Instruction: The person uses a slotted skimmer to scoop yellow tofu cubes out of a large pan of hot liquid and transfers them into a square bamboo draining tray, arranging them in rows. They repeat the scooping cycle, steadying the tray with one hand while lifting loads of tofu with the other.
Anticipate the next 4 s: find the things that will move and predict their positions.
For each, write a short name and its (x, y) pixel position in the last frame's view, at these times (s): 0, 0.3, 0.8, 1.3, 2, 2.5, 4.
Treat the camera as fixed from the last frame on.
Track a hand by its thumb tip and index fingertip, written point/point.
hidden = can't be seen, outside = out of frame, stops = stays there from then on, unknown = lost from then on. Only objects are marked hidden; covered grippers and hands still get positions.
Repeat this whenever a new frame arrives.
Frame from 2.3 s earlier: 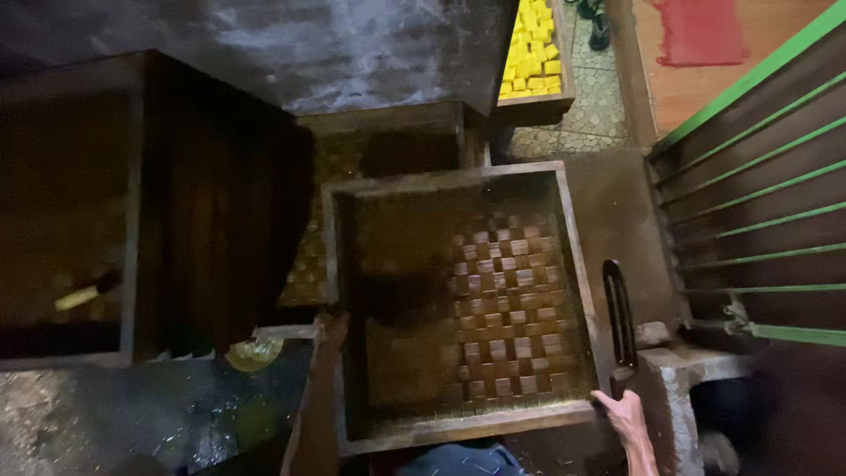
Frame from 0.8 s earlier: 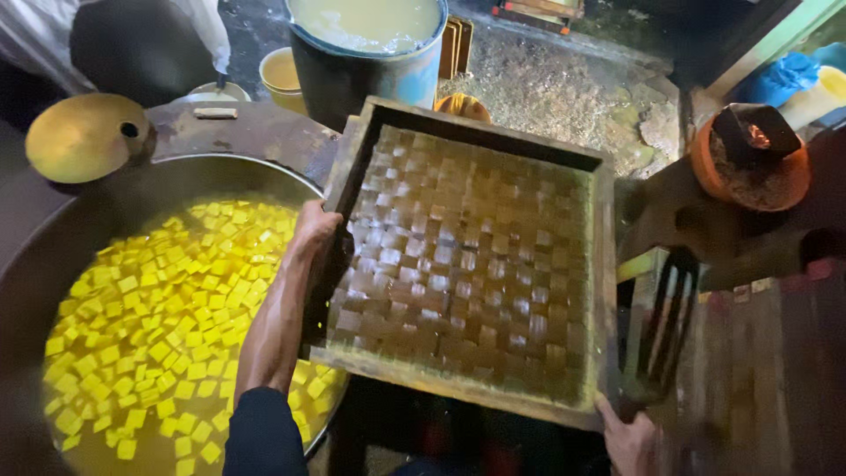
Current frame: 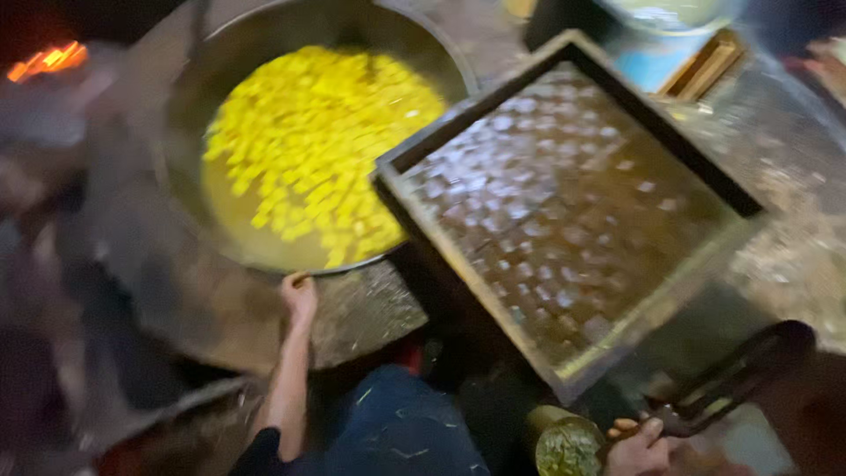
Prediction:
black slotted skimmer: (734, 377) (594, 233) (345, 212) (339, 207) (301, 172) (274, 112) (450, 155)
scoop of yellow tofu cubes: hidden hidden hidden hidden (293, 154) (269, 94) (425, 200)
left hand: (309, 267)/(302, 264) (284, 262)/(276, 258) (308, 265)/(295, 257) (318, 282)/(308, 279) (315, 285)/(307, 283) (308, 283)/(303, 283) (305, 257)/(294, 254)
right hand: (661, 420)/(643, 419) (552, 304)/(548, 300) (363, 231)/(377, 247) (342, 213)/(354, 225) (303, 177)/(313, 193) (315, 165)/(316, 180) (447, 248)/(459, 242)

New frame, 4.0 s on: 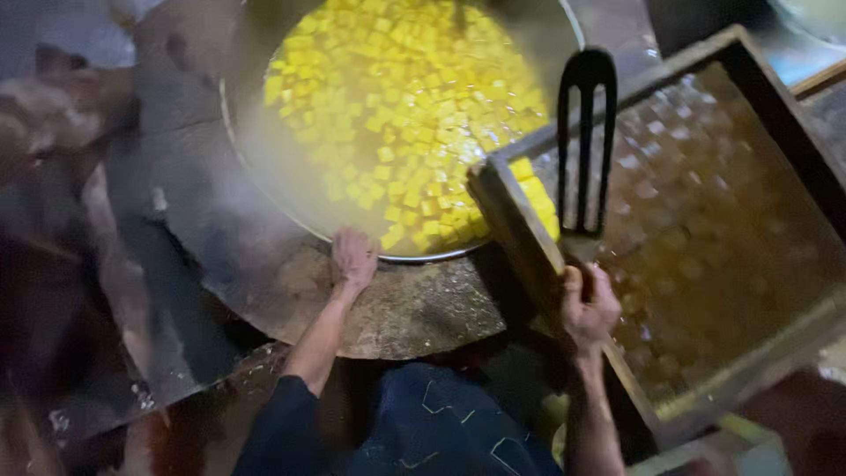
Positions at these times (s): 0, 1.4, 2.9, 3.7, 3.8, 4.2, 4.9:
black slotted skimmer: (584, 165) (378, 156) (469, 108) (607, 319) (605, 311) (643, 254) (399, 180)
scoop of yellow tofu cubes: hidden (376, 149) (462, 82) (584, 293) (582, 293) (588, 291) (588, 291)
left hand: (380, 240)/(367, 233) (394, 273)/(374, 250) (369, 252)/(354, 234) (445, 287)/(439, 276) (446, 292)/(440, 282) (405, 281)/(408, 253) (392, 256)/(373, 237)
right hand: (562, 269)/(571, 263) (389, 191)/(393, 203) (505, 192)/(499, 198) (634, 376)/(647, 373) (630, 380)/(644, 377) (635, 340)/(646, 333) (403, 193)/(417, 204)

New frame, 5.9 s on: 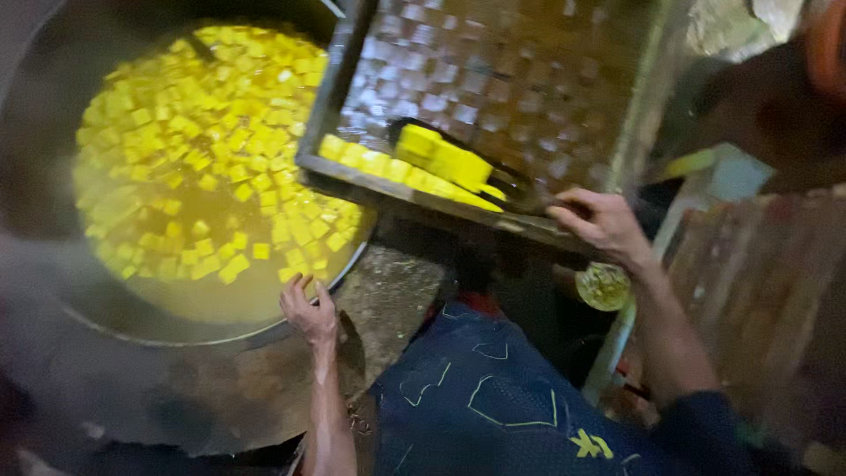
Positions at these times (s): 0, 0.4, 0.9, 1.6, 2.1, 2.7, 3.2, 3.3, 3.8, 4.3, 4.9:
black slotted skimmer: (476, 169) (589, 202) (611, 228) (291, 212) (265, 237) (181, 243) (199, 239) (184, 240) (254, 218) (156, 179) (419, 122)
scoop of yellow tofu cubes: (444, 156) (550, 202) (544, 216) (526, 203) stops
scoop of yellow tofu cubes: hidden hidden hidden hidden hidden hidden hidden (163, 234) (238, 207) (133, 161) (374, 94)
left hand: (320, 283)/(308, 277) (412, 232)/(406, 222) (503, 208)/(499, 190) (268, 293)/(232, 297) (318, 295)/(290, 295) (332, 310)/(324, 301) (328, 305)/(309, 301) (330, 306)/(311, 302) (323, 306)/(307, 303) (316, 308)/(302, 307) (288, 313)/(275, 311)
right hand: (554, 214)/(555, 206) (660, 244)/(673, 234) (695, 278)/(714, 268) (364, 226)/(370, 227) (296, 237)/(316, 231) (202, 249)/(225, 250) (219, 246)/(238, 239) (213, 245)/(231, 241) (269, 230)/(289, 224) (211, 201)/(224, 200) (471, 150)/(484, 139)

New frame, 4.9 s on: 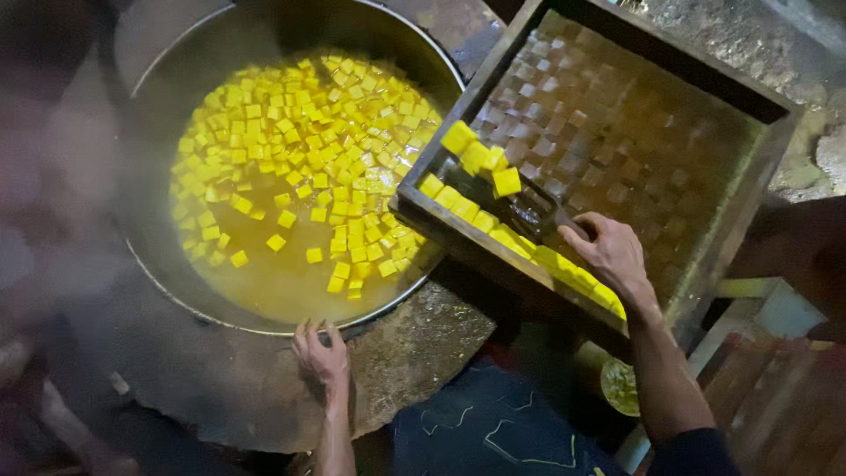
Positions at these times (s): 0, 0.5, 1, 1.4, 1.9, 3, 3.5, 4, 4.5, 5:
black slotted skimmer: (516, 192) (559, 196) (578, 228) (575, 232) (571, 232) (562, 211) (543, 213) (522, 197) (317, 243) (315, 225)
scoop of yellow tofu cubes: (481, 157) (472, 178) (467, 175) (467, 176) (465, 172) (477, 186) (476, 186) (468, 188) stops
left hand: (331, 326)/(320, 321) (390, 257)/(379, 246) (469, 180)/(476, 164) (473, 189)/(486, 167) (478, 181)/(482, 170) (464, 184)/(468, 171) (442, 198)/(443, 187) (303, 309)/(296, 310) (313, 322)/(296, 311) (341, 324)/(316, 314)
right hand: (559, 230)/(570, 223) (597, 248)/(613, 238) (617, 285)/(630, 277) (616, 288)/(628, 280) (612, 290)/(624, 281) (597, 266)/(610, 257) (580, 268)/(595, 256) (566, 248)/(580, 236) (367, 263)/(379, 272) (316, 231)/(331, 227)

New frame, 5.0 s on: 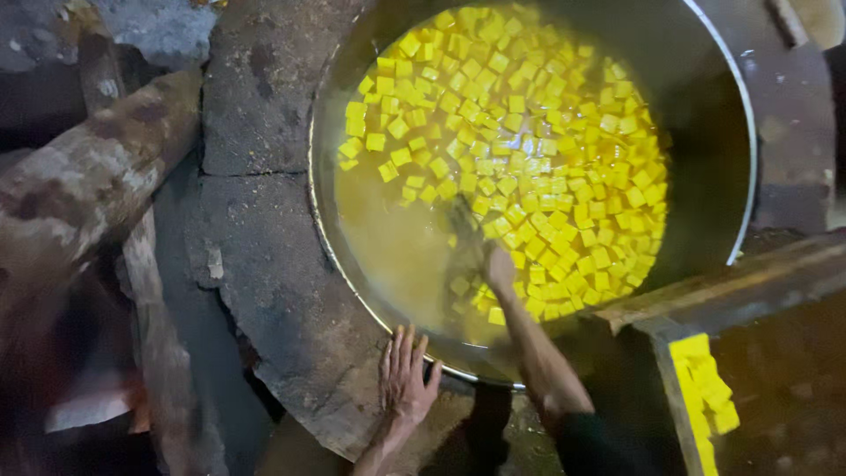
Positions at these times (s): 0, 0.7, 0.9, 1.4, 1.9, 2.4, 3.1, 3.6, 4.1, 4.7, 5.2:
black slotted skimmer: (469, 231) (467, 224) (480, 236) (477, 140) (696, 397) outside outside outside (631, 387) (509, 275) (495, 224)
scoop of yellow tofu cubes: hidden (471, 228) (483, 232) (469, 115) (681, 367) (696, 446) (698, 466) (689, 455) outside stops
left hand: (438, 363)/(422, 334) (435, 368)/(421, 342) (434, 367)/(419, 341) (422, 362)/(408, 339) (409, 352)/(404, 341) (481, 391)/(480, 382) (548, 450)/(549, 436) outside/(730, 474) (543, 378)/(552, 362) (448, 378)/(436, 351) (449, 384)/(435, 360)
right hand: (468, 241)/(481, 243) (478, 280)/(481, 284) (486, 268)/(491, 279) (484, 206)/(483, 205) outside outside outside outside (659, 466)/(653, 452) (527, 323)/(532, 330) (489, 241)/(506, 246)

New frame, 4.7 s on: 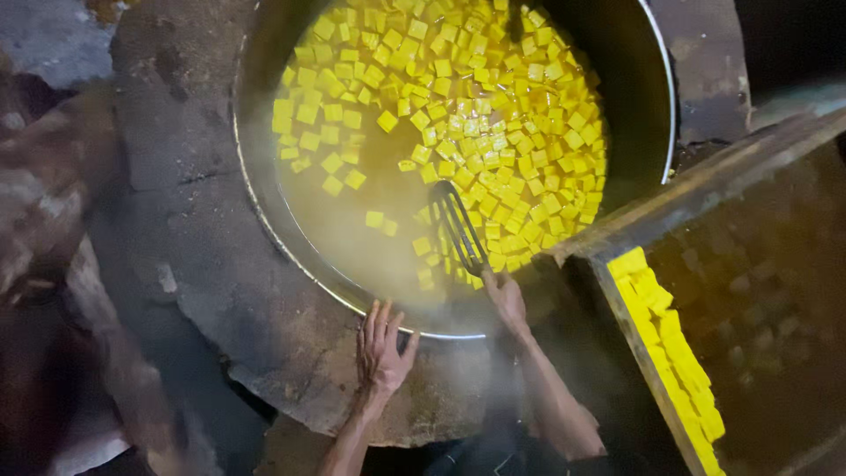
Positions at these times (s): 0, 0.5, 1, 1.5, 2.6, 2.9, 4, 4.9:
black slotted skimmer: (461, 231) (438, 185) (392, 137) (679, 376) outside outside (434, 253) (455, 185)
scoop of yellow tofu cubes: hidden hidden (386, 118) (704, 387) (667, 429) (691, 459) hidden (699, 472)
left hand: (415, 336)/(399, 314) (417, 342)/(401, 322) (403, 333)/(389, 313) (371, 317)/(364, 308) (643, 446)/(665, 453) (677, 444)/(688, 423) (424, 334)/(402, 310) (403, 334)/(380, 312)
right hand: (484, 272)/(493, 279) (435, 201)/(453, 204) (427, 200)/(429, 205) (695, 474)/(696, 464) outside outside (462, 282)/(474, 291) (507, 267)/(503, 261)

